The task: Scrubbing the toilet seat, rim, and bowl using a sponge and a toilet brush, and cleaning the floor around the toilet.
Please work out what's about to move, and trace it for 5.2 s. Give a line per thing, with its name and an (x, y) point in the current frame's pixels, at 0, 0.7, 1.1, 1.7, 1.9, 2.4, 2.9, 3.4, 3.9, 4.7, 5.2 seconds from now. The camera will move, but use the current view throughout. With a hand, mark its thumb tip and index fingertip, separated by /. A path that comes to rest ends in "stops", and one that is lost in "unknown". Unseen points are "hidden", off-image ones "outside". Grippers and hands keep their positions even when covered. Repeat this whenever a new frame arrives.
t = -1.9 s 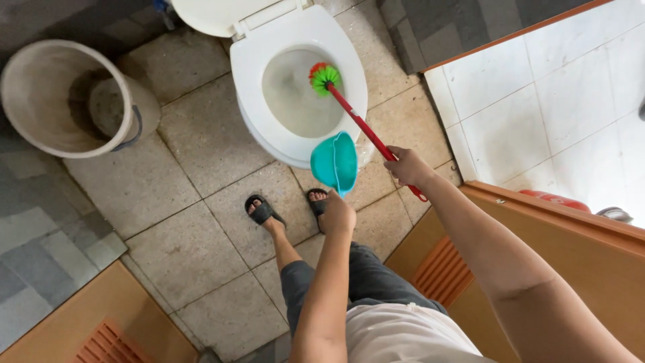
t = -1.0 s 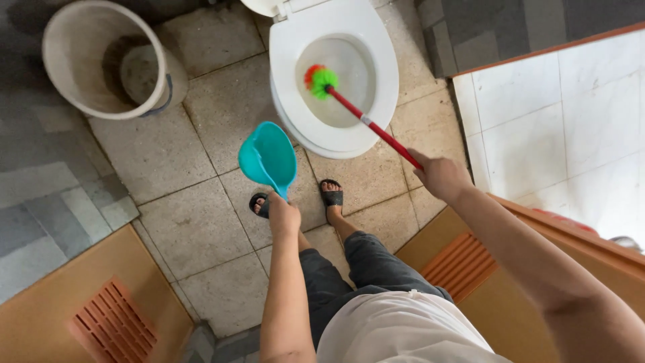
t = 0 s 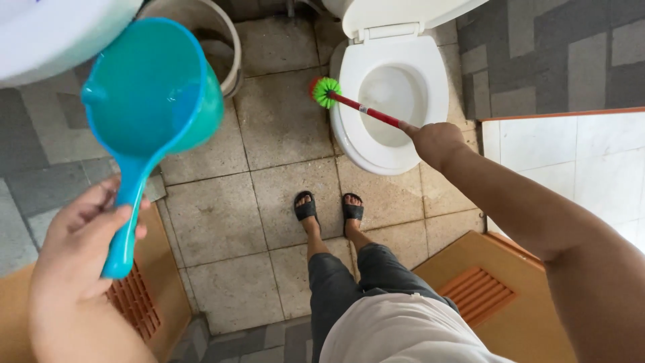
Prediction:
red-handled toilet brush with green bristles: (367, 111) (369, 119) (400, 88) (404, 111) (391, 114) (431, 126) (399, 115) (400, 121) (414, 122) (438, 114) (451, 113)
teal plastic water dipper: (149, 106) outside outside outside stops
white hinged toilet lid: (403, 12) (403, 12) (403, 12) (403, 12) (403, 12) (403, 12) (403, 12) (403, 12) outside outside outside
left hand: (127, 208)/(132, 178) outside outside (253, 240)/(227, 235) (271, 229)/(245, 226) (299, 229)/(280, 220) (301, 237)/(283, 228) (349, 98)/(334, 73) outside outside (414, 25)/outside
right hand: (439, 149)/(400, 124) (421, 170)/(399, 141) (423, 154)/(419, 128) (404, 151)/(399, 143) (410, 157)/(402, 143) (453, 155)/(453, 154) (422, 148)/(418, 145) (413, 146)/(410, 154) (429, 162)/(424, 149) (458, 147)/(450, 145) (463, 139)/(458, 135)

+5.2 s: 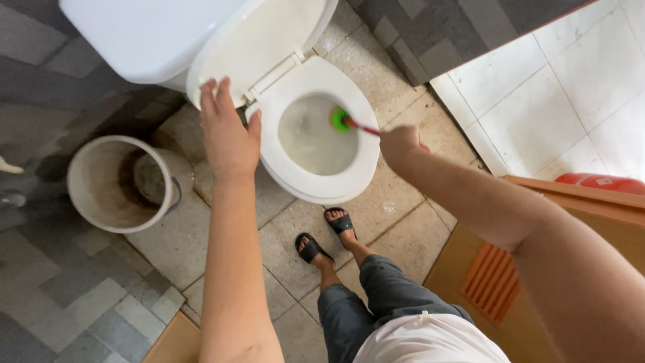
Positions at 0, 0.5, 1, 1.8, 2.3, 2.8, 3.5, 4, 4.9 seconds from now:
red-handled toilet brush with green bristles: (371, 131) (355, 149) (339, 164) (366, 155) (372, 164) (352, 193) (288, 227) (282, 263) (422, 210)
left hand: (255, 117)/(223, 84) (184, 65)/(169, 38) (201, 18)/outside outside (143, 166)/(107, 136) outside outside outside (179, 311)/(157, 303)
right hand: (394, 151)/(389, 146) (385, 178)/(379, 171) (371, 203)/(364, 189) (405, 209)/(400, 200) (420, 217)/(414, 200) (393, 234)/(384, 219) (323, 280)/(318, 264) (303, 304)/(303, 284) (425, 247)/(431, 231)

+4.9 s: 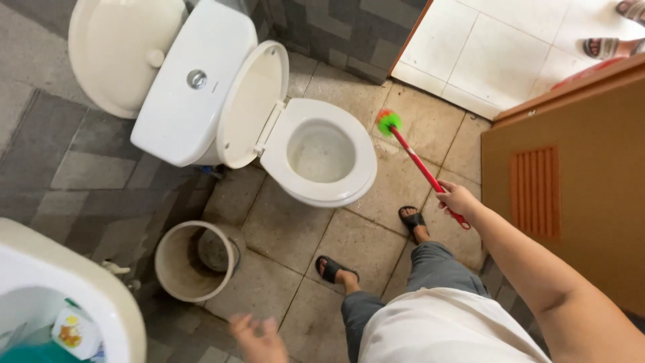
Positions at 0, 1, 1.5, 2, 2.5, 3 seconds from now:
red-handled toilet brush with green bristles: (421, 167) (418, 83) (428, 55) (438, 27) (370, 23) (347, 73)
left hand: (267, 318)/(249, 318) (389, 140)/(379, 130) unknown
right hand: (438, 194)/(438, 181) (454, 117)/(437, 111) (465, 38)/(449, 36) outside (415, 33)/(402, 27) (388, 68)/(375, 66)

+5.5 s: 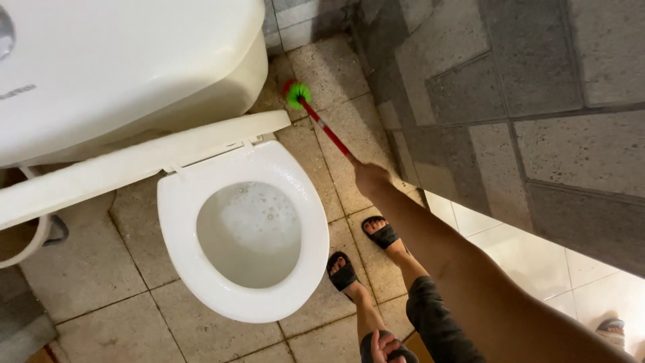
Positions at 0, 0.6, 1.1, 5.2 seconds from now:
red-handled toilet brush with green bristles: (324, 127) (340, 151) (391, 135) (352, 86)
left hand: (380, 336)/(377, 332) (399, 362)/(375, 341) (401, 355)/(374, 336) unknown
right hand: (366, 180)/(351, 152) (385, 209)/(369, 181) (420, 191)/(412, 169) (363, 135)/(362, 123)

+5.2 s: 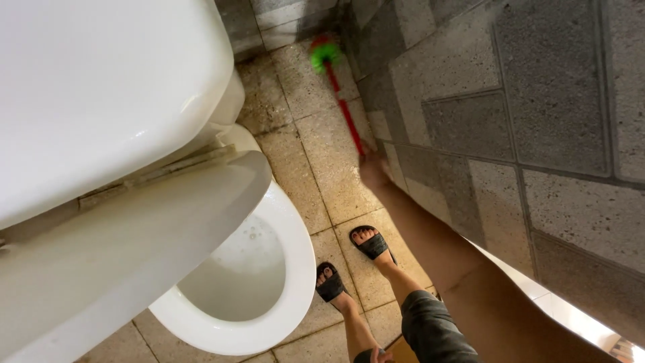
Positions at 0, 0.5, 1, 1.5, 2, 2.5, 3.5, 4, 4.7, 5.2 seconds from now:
red-handled toilet brush with green bristles: (343, 104) (303, 160) (312, 162) (309, 198) (291, 176) (297, 188) (312, 220) (319, 240) (341, 328) outside
right hand: (354, 157)/(353, 144) (333, 189)/(343, 218) (352, 209)/(341, 190) (364, 253)/(335, 224) (325, 214)/(315, 215) (334, 232)/(326, 213) (370, 262)/(344, 238) (354, 286)/(342, 264) outside/(356, 354) outside

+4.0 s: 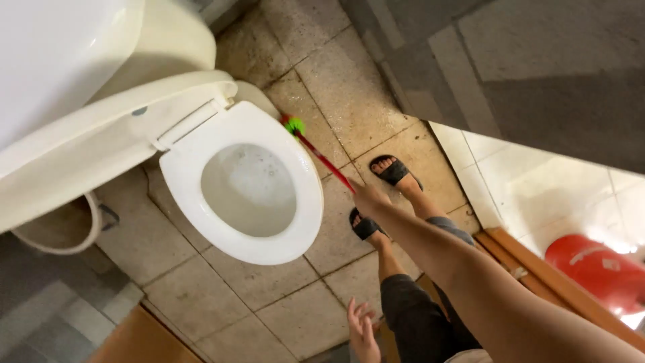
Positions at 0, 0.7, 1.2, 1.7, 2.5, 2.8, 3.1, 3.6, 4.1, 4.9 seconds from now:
red-handled toilet brush with green bristles: (321, 157) (351, 227) (395, 253) (388, 292) (376, 292) (383, 282) (364, 293) (340, 251) (355, 213) (353, 227)
left hand: (364, 316)/(352, 301) (343, 345)/(330, 328) outside/(355, 347) outside outside outside outside outside/(364, 353) outside outside/(371, 352)
right hand: (358, 191)/(348, 177) (375, 271)/(370, 249) (420, 317)/(415, 285) (406, 348)/(400, 322) (372, 361)/(377, 331) (381, 354)/(377, 326) (371, 347)/(366, 322) (350, 300)/(347, 281) (358, 273)/(363, 252) (366, 282)/(366, 264)

